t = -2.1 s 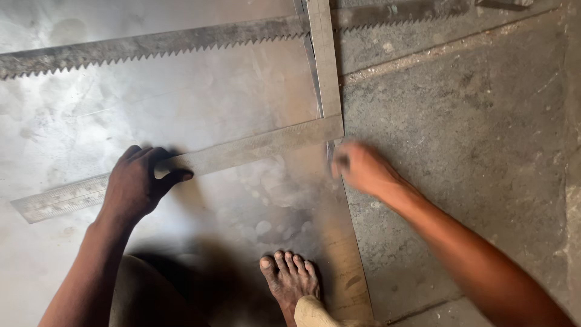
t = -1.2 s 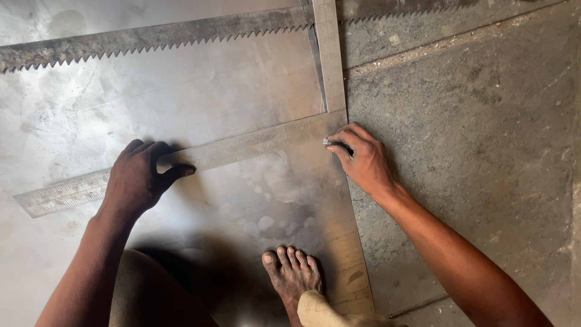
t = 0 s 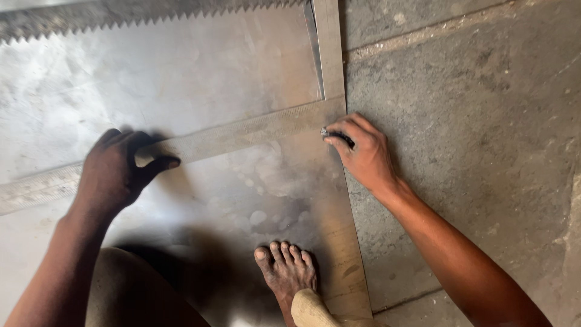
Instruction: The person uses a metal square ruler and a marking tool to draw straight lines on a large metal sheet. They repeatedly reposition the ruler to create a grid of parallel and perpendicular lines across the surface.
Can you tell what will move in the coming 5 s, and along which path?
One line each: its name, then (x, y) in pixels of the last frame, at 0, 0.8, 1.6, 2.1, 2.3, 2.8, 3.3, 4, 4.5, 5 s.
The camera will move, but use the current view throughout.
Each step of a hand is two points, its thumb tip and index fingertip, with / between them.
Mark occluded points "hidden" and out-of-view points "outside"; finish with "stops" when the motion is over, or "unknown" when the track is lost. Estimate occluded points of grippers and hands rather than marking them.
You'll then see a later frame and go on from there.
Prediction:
L-shaped metal square ruler: (231, 137) (237, 135) (233, 135) (234, 135) (235, 135) (241, 132) (244, 130) (237, 126) (239, 123) (243, 115)
small metal marking scriber: (332, 134) (342, 134) (342, 134) (358, 176) (358, 155) (348, 146) (335, 135) (340, 159) (332, 123) (334, 117)
left hand: (176, 163)/(163, 142) (176, 163)/(160, 142) (174, 163)/(161, 139) (174, 161)/(162, 139) (173, 165)/(163, 146) (177, 164)/(167, 144) (179, 161)/(170, 141) (181, 154)/(172, 136) (182, 151)/(172, 136) (181, 142)/(169, 124)
right hand: (328, 141)/(330, 131) (339, 139)/(338, 130) (338, 139)/(341, 129) (351, 186)/(352, 181) (353, 163)/(355, 151) (343, 151)/(347, 139) (332, 141)/(334, 130) (334, 171)/(336, 168) (328, 131)/(331, 119) (335, 125)/(337, 120)

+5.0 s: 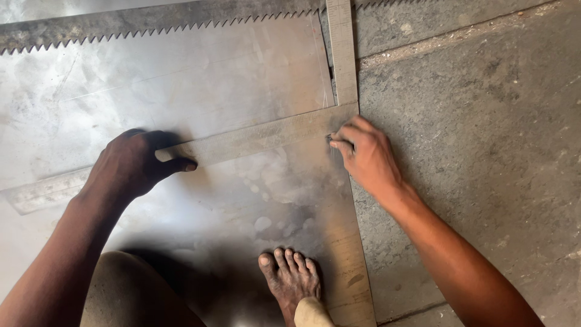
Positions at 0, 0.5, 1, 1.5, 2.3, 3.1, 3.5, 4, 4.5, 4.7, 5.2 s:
L-shaped metal square ruler: (248, 141) (238, 141) (222, 133) (229, 125) (252, 128) (240, 140) (239, 143) (232, 138) (239, 121) (250, 120) (247, 126)
small metal marking scriber: (334, 139) (347, 186) (310, 151) (320, 140) (314, 148) (243, 168) (245, 167) (310, 146) (329, 131) (339, 131) (330, 136)
left hand: (190, 168)/(179, 152) (181, 163)/(170, 136) (71, 172)/(49, 158) (74, 163)/(62, 139) (103, 167)/(96, 146) (108, 179)/(103, 159) (109, 182)/(105, 163) (90, 182)/(85, 159) (111, 158)/(103, 137) (113, 156)/(103, 135) (113, 165)/(97, 147)
right hand: (335, 147)/(338, 142) (345, 189)/(351, 181) (310, 152)/(325, 131) (319, 140)/(320, 139) (312, 152)/(316, 151) (244, 173)/(241, 163) (247, 173)/(245, 163) (310, 151)/(313, 143) (333, 135)/(332, 130) (342, 136)/(341, 131) (331, 145)/(333, 133)

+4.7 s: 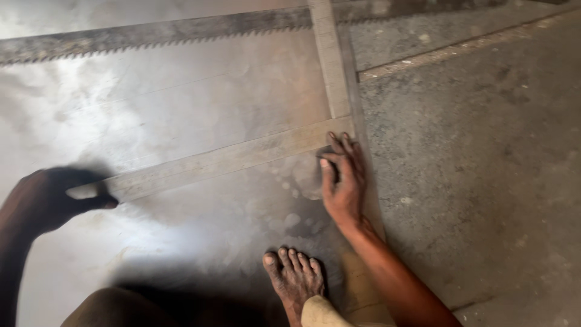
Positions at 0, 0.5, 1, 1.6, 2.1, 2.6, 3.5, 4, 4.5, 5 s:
small metal marking scriber: (323, 157) (316, 163) (314, 155) (316, 160) (318, 157) (313, 158) (315, 157) (311, 158) (313, 155) (313, 168)
left hand: (115, 205)/(106, 187) (116, 214)/(100, 199) (115, 213)/(97, 194) (122, 216)/(109, 200) (119, 216)/(106, 198) (121, 212)/(107, 202) (120, 210)/(107, 194) (125, 213)/(112, 196) (121, 212)/(109, 192) (122, 217)/(109, 202)
right hand: (326, 161)/(325, 157) (318, 171)/(318, 160) (321, 160)/(318, 155) (316, 166)/(316, 157) (327, 174)/(326, 173) (313, 164)/(312, 154) (316, 164)/(315, 155) (318, 163)/(317, 159) (314, 163)/(314, 153) (313, 186)/(314, 182)

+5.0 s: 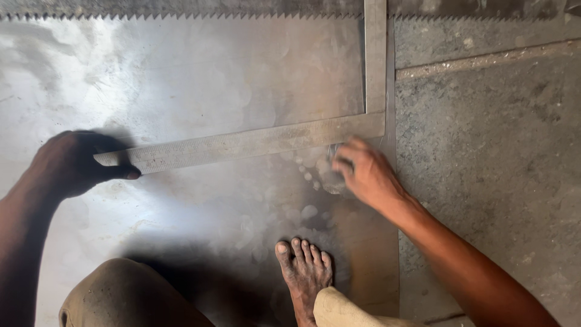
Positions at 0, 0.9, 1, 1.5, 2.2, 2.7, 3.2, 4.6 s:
L-shaped metal square ruler: (261, 142) (267, 143) (262, 142) (266, 140) (265, 142) (264, 142) (266, 145) (215, 164)
small metal marking scriber: (337, 156) (344, 198) (339, 186) (333, 149) (328, 153) (337, 183) (329, 156) (329, 190)
left hand: (135, 178)/(122, 160) (138, 174)/(126, 161) (139, 175)/(127, 159) (139, 175)/(127, 157) (138, 177)/(127, 163) (136, 176)/(127, 159) (141, 179)/(128, 162) (113, 197)/(98, 179)
right hand: (334, 175)/(335, 170) (345, 193)/(345, 196) (340, 192)/(341, 191) (337, 156)/(337, 150) (326, 159)/(328, 149) (332, 188)/(335, 186) (327, 159)/(328, 150) (329, 198)/(328, 192)

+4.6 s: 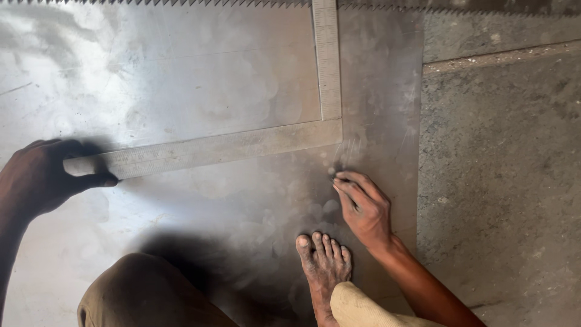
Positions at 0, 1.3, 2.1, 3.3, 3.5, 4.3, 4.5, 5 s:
L-shaped metal square ruler: (218, 147) (225, 159) (221, 156) (218, 158) (220, 157) (224, 158) (221, 154) (223, 152)
small metal marking scriber: (338, 178) (299, 168) (295, 165) (287, 169) (287, 170) (298, 203) (292, 170) (286, 165)
left hand: (114, 183)/(97, 163) (120, 189)/(106, 173) (115, 188)/(103, 174) (114, 185)/(103, 172) (117, 183)/(105, 170) (116, 181)/(108, 167) (114, 182)/(105, 166) (116, 179)/(110, 163)
right hand: (337, 186)/(336, 180) (298, 174)/(298, 166) (293, 169)/(295, 161) (285, 174)/(286, 165) (285, 176)/(286, 166) (291, 202)/(295, 196) (288, 184)/(288, 174) (285, 186)/(287, 182)

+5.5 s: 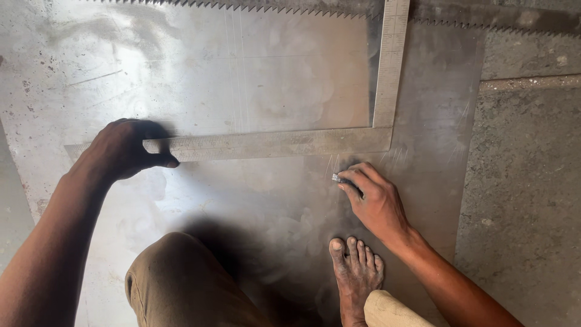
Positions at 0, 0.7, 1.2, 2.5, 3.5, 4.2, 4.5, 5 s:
L-shaped metal square ruler: (269, 144) (270, 142) (268, 140) (271, 136) (277, 126) (284, 124) (274, 110) (244, 72)
small metal marking scriber: (341, 180) (334, 158) (336, 184) (327, 156) (328, 157) (309, 208) (327, 123) (347, 86)
left hand: (174, 164)/(166, 148) (176, 161)/(167, 146) (171, 161)/(163, 144) (176, 158)/(168, 138) (178, 150)/(171, 131) (173, 140)/(164, 122) (175, 127)/(166, 111) (138, 97)/(122, 75)
right hand: (340, 185)/(342, 174) (332, 163)/(333, 155) (333, 191)/(334, 186) (324, 162)/(326, 151) (321, 170)/(323, 161) (307, 215)/(309, 210) (333, 133)/(339, 127) (350, 90)/(366, 66)

